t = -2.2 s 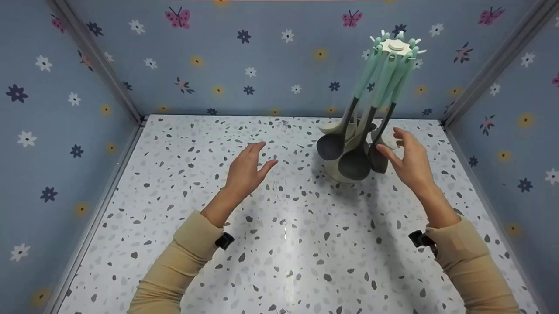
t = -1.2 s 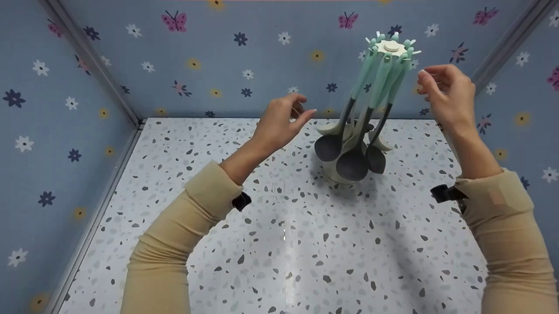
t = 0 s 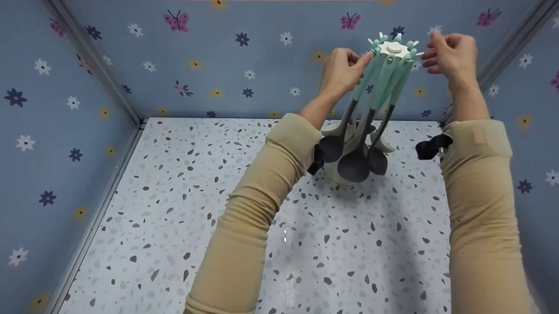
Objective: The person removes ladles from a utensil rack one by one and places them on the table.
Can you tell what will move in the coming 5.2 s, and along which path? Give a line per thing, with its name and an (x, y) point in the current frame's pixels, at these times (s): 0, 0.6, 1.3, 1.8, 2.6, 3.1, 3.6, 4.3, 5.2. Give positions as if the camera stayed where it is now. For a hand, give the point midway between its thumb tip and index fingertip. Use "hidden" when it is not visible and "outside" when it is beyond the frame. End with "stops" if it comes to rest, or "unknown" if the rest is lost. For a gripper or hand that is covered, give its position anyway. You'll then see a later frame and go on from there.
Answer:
utensil rack with hanging ladles: (368, 115) (368, 115) (368, 115) (367, 115) (364, 117) (358, 119) (339, 122) (314, 125) (300, 128)
cream ladle with mint handle: (383, 138) (383, 138) (383, 137) (382, 137) (380, 138) (375, 138) (353, 139) (333, 137) (324, 128)
black ladle with mint handle: (388, 119) (388, 119) (387, 118) (387, 118) (383, 120) (378, 121) (358, 126) (335, 132) (317, 135)
left hand: (360, 57) (365, 49) (369, 51) (369, 49) (355, 54) (348, 55) (326, 58) (295, 63) (277, 64)
right hand: (422, 37) (413, 35) (404, 43) (405, 44) (399, 45) (395, 47) (375, 52) (347, 57) (331, 61)

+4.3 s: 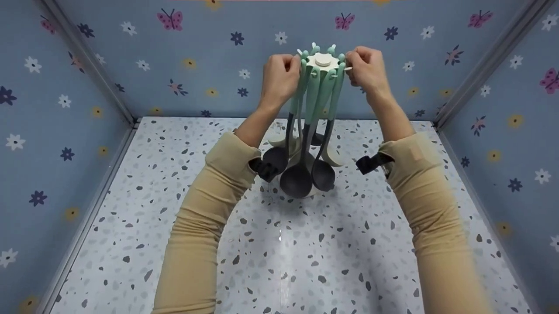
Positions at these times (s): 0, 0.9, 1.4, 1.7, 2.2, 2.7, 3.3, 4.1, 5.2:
utensil rack with hanging ladles: (308, 125) (294, 127) stops
cream ladle with mint handle: (327, 136) (318, 128) stops
black ladle with mint handle: (328, 131) (311, 135) stops
left hand: (289, 63) (271, 63) (272, 62) (270, 63) (270, 63) (277, 55) (278, 58) stops
right hand: (340, 57) (325, 60) (322, 60) (321, 61) (322, 64) (324, 74) (329, 94) (317, 126) (305, 135)

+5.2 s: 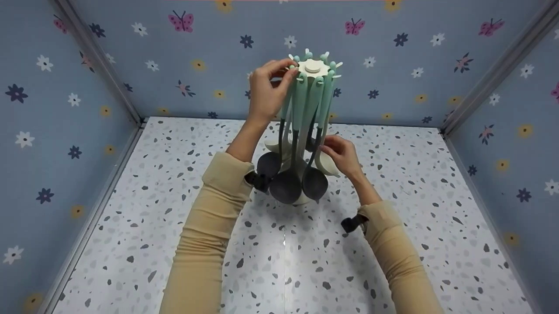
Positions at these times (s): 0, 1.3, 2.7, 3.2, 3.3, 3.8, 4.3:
cream ladle with mint handle: (325, 129) (336, 125) (348, 148) (343, 171) (342, 175) (339, 191) (338, 201)
right hand: (313, 140) (324, 138) (338, 163) (335, 183) (335, 186) (333, 199) (332, 205)

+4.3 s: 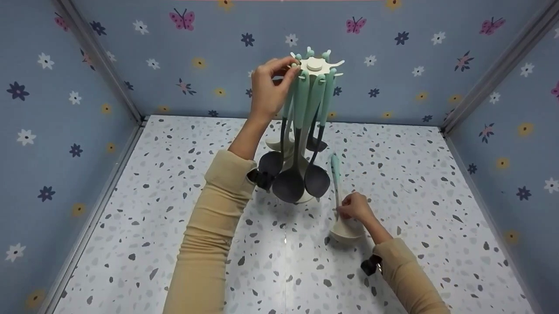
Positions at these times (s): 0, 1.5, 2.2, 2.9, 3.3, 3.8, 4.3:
right hand: (333, 204) (334, 202) (331, 180) (322, 157) (315, 149) (307, 147) (307, 148)

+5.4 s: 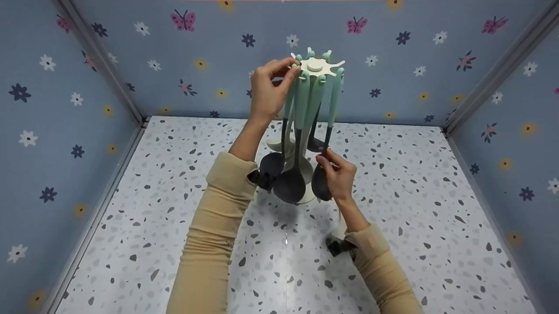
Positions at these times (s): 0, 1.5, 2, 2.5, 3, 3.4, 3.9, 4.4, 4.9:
black ladle with mint handle: (328, 137) (358, 161) (364, 177) (366, 187) (367, 193) (367, 197) (367, 199) (368, 199) (369, 204)
right hand: (313, 149) (347, 172) (354, 184) (357, 194) (359, 201) (360, 204) (360, 204) (360, 205) (356, 194)

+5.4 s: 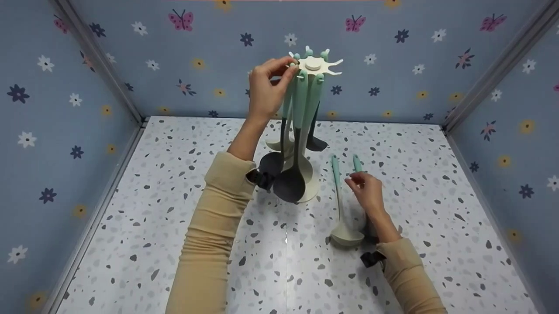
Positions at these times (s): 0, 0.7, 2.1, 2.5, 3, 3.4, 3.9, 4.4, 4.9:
cream spoon with mint handle: (306, 133) (306, 133) (307, 133) (311, 133) (315, 135) (315, 136) (327, 136) (354, 138) (379, 143)
right hand: (341, 174) (319, 151) (297, 137) (301, 137) (306, 138) (307, 138) (317, 139) (342, 143) (367, 149)

